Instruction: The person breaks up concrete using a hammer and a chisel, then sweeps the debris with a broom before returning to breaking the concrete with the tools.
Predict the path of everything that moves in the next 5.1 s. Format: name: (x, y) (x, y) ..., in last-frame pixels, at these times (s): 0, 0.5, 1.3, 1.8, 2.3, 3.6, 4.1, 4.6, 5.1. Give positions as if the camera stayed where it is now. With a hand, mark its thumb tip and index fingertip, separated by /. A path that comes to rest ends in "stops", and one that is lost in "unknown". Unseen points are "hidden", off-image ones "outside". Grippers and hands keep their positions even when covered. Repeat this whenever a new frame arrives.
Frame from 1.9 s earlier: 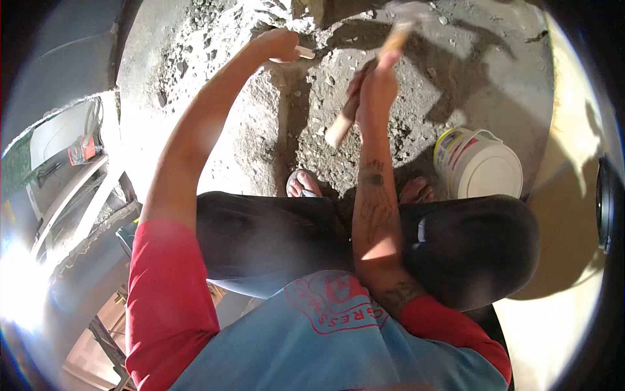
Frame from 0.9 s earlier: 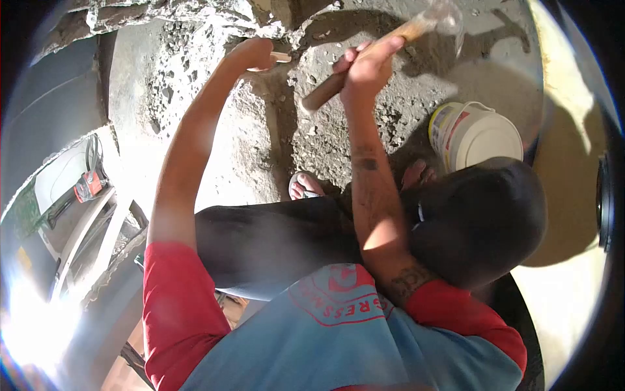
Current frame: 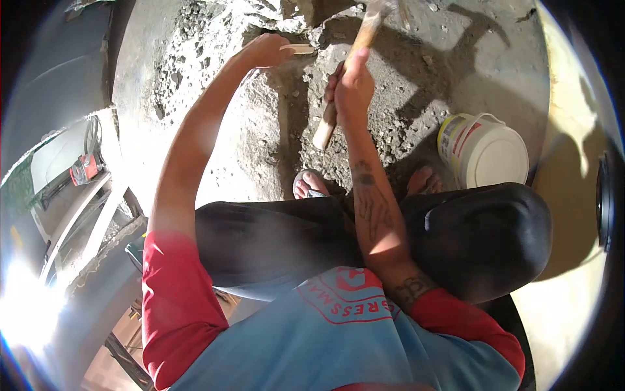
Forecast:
claw hammer with wooden handle: (353, 66) (359, 61) (364, 61) (373, 55) (350, 69) (334, 83) (385, 58) (390, 57) (378, 45)
chisel with white handle: (295, 49) (295, 48) (299, 48) (299, 48) (300, 48) (298, 47) (317, 33) (348, 33) (351, 38)
left hand: (293, 50)/(286, 49) (296, 48)/(288, 47) (298, 50)/(289, 45) (300, 50)/(288, 47) (302, 48)/(289, 45) (294, 49)/(289, 45) (307, 43)/(301, 33) (338, 39)/(335, 32) (344, 45)/(340, 44)
right hand: (367, 49)/(337, 73) (367, 44)/(339, 63) (392, 38)/(353, 57) (364, 41)/(350, 59) (357, 49)/(333, 75) (326, 63)/(327, 87) (395, 48)/(374, 67) (388, 53)/(382, 71) (366, 45)/(376, 61)

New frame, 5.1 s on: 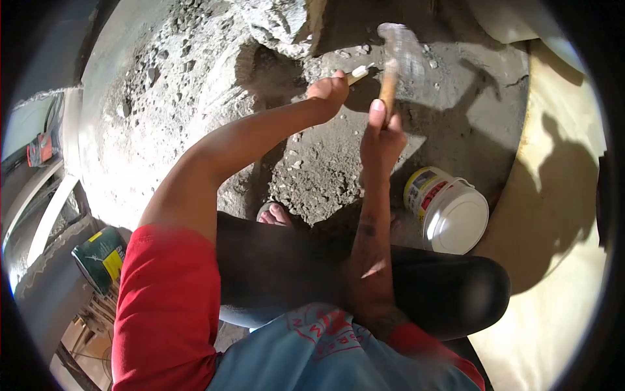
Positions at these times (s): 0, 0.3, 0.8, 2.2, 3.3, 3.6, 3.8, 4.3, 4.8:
claw hammer with wooden handle: (385, 103) (381, 114) (324, 143) (361, 121) (313, 139) (310, 135) (320, 136) (339, 136) (323, 133)
chisel with white handle: (349, 78) (320, 70) (288, 70) (299, 74) (302, 75) (299, 74) (294, 77) stops
left hand: (341, 84)/(336, 81) (315, 89)/(311, 84) (288, 71)/(281, 70) (291, 75)/(287, 70) (288, 68)/(284, 66) (285, 71)/(283, 70) (298, 71)/(283, 72) stops
right hand: (376, 102)/(376, 115) (377, 104)/(370, 116) (318, 129)/(313, 138) (377, 117)/(344, 126) (324, 119)/(306, 142) (320, 113)/(301, 137) (331, 117)/(310, 141) (355, 121)/(326, 139) (331, 112)/(314, 137)

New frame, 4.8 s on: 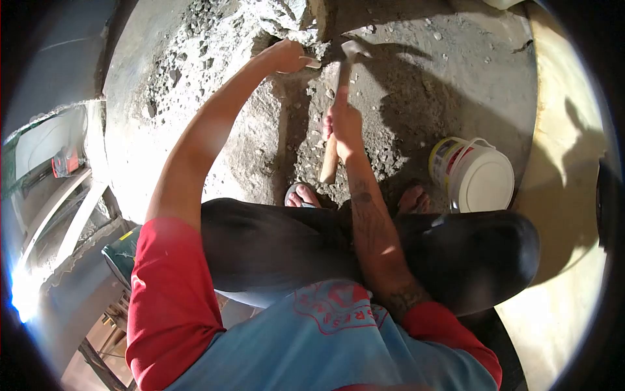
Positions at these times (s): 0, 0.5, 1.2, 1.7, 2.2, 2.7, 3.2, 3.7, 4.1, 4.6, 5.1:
claw hammer with wooden handle: (339, 106) (355, 98) (327, 115) (332, 109) (348, 113) (350, 113) (332, 97) (338, 102) (365, 92) (359, 93) (353, 98)
chisel with white handle: (308, 63) (306, 63) (305, 63) (297, 60) (308, 61) (311, 54) (312, 56) (307, 58) (309, 51) (294, 53) (293, 55)
left hand: (311, 58)/(295, 59) (310, 60)/(294, 60) (311, 61)/(294, 61) (301, 58)/(283, 60) (309, 56)/(296, 60) (315, 52)/(302, 51) (314, 59)/(307, 56) (311, 53)/(296, 59) (307, 50)/(295, 53) (299, 51)/(285, 53) (296, 48)/(279, 52)
right hand: (343, 85)/(331, 111) (367, 86)/(342, 106) (335, 91)/(321, 114) (340, 84)/(323, 111) (360, 92)/(338, 114) (358, 91)/(342, 113) (327, 79)/(324, 101) (337, 83)/(331, 109) (379, 76)/(356, 93) (370, 75)/(350, 94) (363, 81)/(345, 103)

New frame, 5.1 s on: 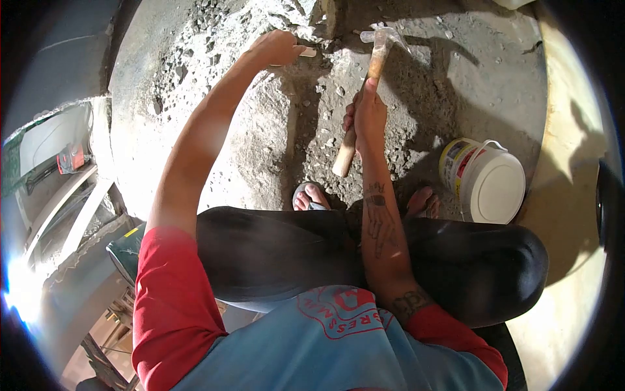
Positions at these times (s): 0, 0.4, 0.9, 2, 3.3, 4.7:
claw hammer with wooden handle: (365, 96) (365, 98) (353, 100) (373, 97) (386, 95) (354, 118)
chisel with white handle: (303, 51) (303, 46) (307, 63) (304, 47) (315, 63) (313, 56)
left hand: (306, 44)/(288, 48) (301, 50)/(298, 45) (313, 63)/(297, 64) (307, 50)/(293, 52) (316, 64)/(300, 64) (317, 52)/(297, 51)
right hand: (375, 78)/(357, 101) (373, 79)/(356, 102) (358, 88)/(342, 110) (386, 81)/(361, 101) (402, 80)/(374, 98) (357, 96)/(347, 117)

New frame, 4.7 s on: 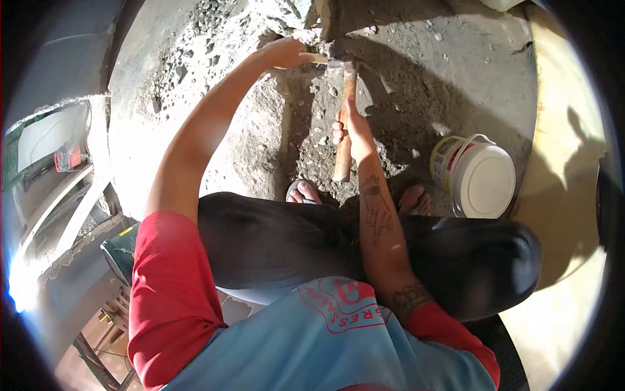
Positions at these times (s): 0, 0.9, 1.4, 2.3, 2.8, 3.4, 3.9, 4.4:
claw hammer with wooden handle: (346, 115) (359, 97) (377, 62) (394, 20) outside hidden outside outside
chisel with white handle: (308, 58) (275, 45) (100, 51) (98, 161) (128, 315) hidden outside outside
left hand: (312, 54)/(293, 53) (276, 48)/(260, 46) (112, 30)/(109, 35) (95, 165)/(102, 137) (123, 309)/(107, 258) unknown
right hand: (349, 95)/(339, 115) (345, 85)/(349, 94) (375, 37)/(372, 41) (402, 19)/(406, 22) (366, 40)/(385, 43) unknown

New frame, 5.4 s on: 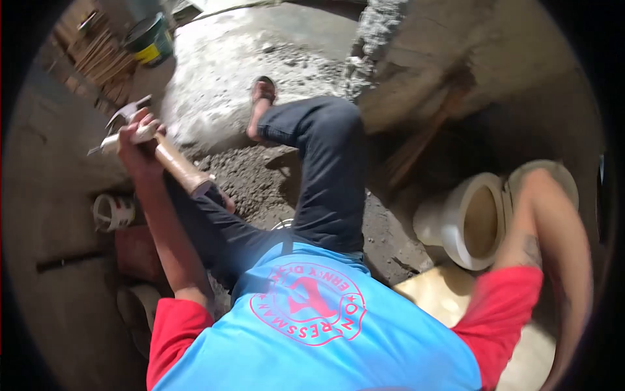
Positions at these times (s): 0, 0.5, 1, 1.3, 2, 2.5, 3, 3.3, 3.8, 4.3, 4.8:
claw hammer with wooden handle: (161, 149) (139, 159) (152, 137) (155, 146) (153, 148) (156, 140) (156, 137) (155, 138) (156, 139) stops
chisel with white handle: (125, 139) (101, 152) (120, 124) (134, 125) (130, 133) (135, 127) stops
stick broom: (430, 127) (430, 128) (453, 162) (427, 233) (368, 217) (367, 176) (366, 165) (362, 166) (362, 167) (364, 167) (368, 189)
left hand: (129, 129)/(142, 110) (108, 136)/(122, 112) (131, 112)/(143, 98) (140, 119)/(156, 105) (134, 128)/(148, 114) (137, 127)/(150, 114) (139, 126)/(149, 115) (139, 127)/(151, 116) stops

